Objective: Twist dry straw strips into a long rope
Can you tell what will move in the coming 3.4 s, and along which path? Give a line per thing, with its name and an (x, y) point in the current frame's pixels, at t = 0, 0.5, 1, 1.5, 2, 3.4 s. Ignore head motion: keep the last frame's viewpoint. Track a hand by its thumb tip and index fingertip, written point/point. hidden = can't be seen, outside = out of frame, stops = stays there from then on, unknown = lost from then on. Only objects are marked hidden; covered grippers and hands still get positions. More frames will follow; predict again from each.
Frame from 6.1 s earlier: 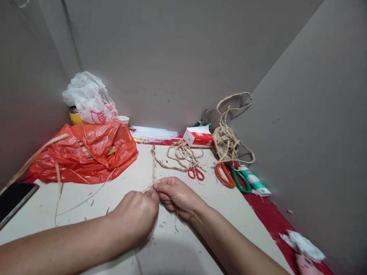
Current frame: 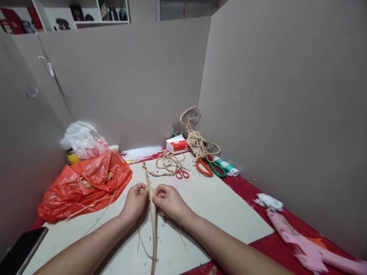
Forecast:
flat dry straw strip: (154, 223) (145, 227) (144, 230) (162, 196) (216, 192) (125, 174)
right hand: (154, 199)/(155, 198) (150, 206)/(151, 208) (150, 203)/(151, 206) (180, 165)/(183, 168) (193, 158)/(202, 161) (116, 152)/(113, 159)

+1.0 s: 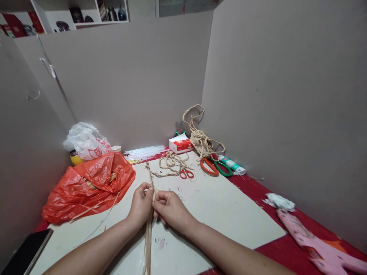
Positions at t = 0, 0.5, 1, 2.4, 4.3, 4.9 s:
braided straw rope with loose ends: (153, 187) (153, 187) (152, 187) (149, 190) (149, 190) (145, 188)
flat dry straw strip: (149, 233) (167, 197) (225, 191) (143, 174) (154, 193) (160, 190)
right hand: (154, 205)/(155, 208) (185, 165)/(187, 168) (199, 158)/(208, 161) (118, 153)/(116, 160) (113, 183)/(116, 189) (152, 196)/(159, 200)

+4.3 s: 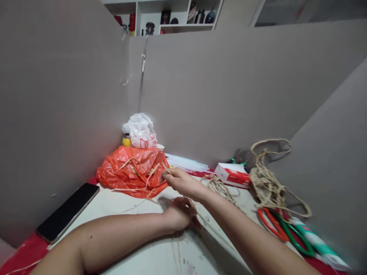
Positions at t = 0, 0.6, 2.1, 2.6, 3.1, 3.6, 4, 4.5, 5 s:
braided straw rope with loose ends: (190, 202) (187, 196) (190, 198) (192, 202) (195, 201) (198, 202) (200, 200) (201, 201) (202, 204)
flat dry straw strip: (192, 206) (197, 207) (121, 190) stops
left hand: (201, 209)/(200, 212) (193, 197)/(188, 201) (194, 204)/(190, 207) (197, 207)/(191, 210) (202, 203)/(195, 209) (203, 203)/(197, 210) (204, 203)/(198, 209) (206, 202)/(199, 210) (207, 205)/(199, 211)
right hand: (162, 176)/(163, 183) (197, 211)/(202, 218) (178, 166)/(185, 180) (217, 227)/(218, 227) (209, 208)/(203, 203) (209, 216)/(208, 218) (206, 213)/(209, 219) (208, 215)/(210, 220) (209, 216)/(203, 200)

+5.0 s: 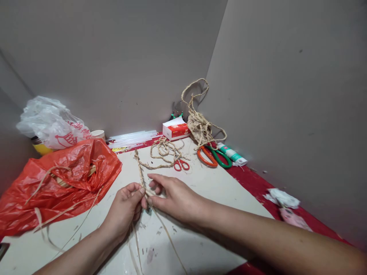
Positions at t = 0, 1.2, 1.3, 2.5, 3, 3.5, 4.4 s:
left hand: (147, 187)/(143, 196) (145, 190)/(143, 192) (144, 189)/(143, 191) (144, 190)/(141, 193) (144, 193)/(147, 191) (149, 199)/(150, 190) (143, 198)/(145, 200)
right hand: (152, 196)/(146, 180) (138, 209)/(149, 209) (139, 193)/(150, 198) (144, 196)/(145, 203) (144, 196)/(145, 204) (141, 198)/(147, 202) (142, 204)/(152, 207)

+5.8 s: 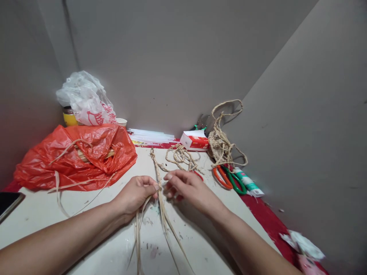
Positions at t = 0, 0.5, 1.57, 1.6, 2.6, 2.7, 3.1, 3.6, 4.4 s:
braided straw rope with loose ends: (159, 183) (158, 183) (167, 187) (167, 187) (164, 193) (162, 194) stops
left hand: (162, 187)/(158, 191) (163, 187)/(159, 189) (165, 201)/(165, 198) (166, 202)/(166, 198) (165, 199)/(162, 210) (163, 199)/(162, 210) (163, 200)/(159, 208) (159, 200)/(156, 207) (164, 200)/(154, 202)
right hand: (164, 178)/(166, 189) (157, 186)/(163, 198) (159, 196)/(164, 199) (159, 197)/(164, 199) (164, 204)/(164, 211) (163, 203)/(164, 211) (163, 202)/(164, 212) (166, 203)/(169, 217) (167, 193)/(166, 197)

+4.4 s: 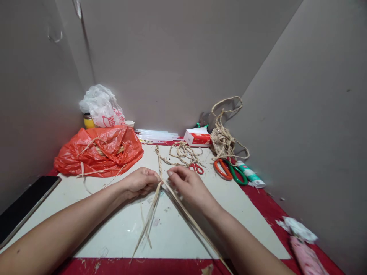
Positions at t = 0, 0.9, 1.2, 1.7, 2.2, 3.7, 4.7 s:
left hand: (164, 180)/(156, 183) (162, 183)/(162, 192) (162, 187)/(159, 193) (174, 205)/(166, 212) (164, 184)/(164, 189) (165, 183)/(160, 189) (167, 185)/(164, 191)
right hand: (166, 175)/(166, 180) (163, 184)/(164, 190) (164, 184)/(167, 190) (164, 184)/(164, 188) (164, 184)/(166, 190) (164, 194)/(162, 203) (164, 182)/(171, 193)

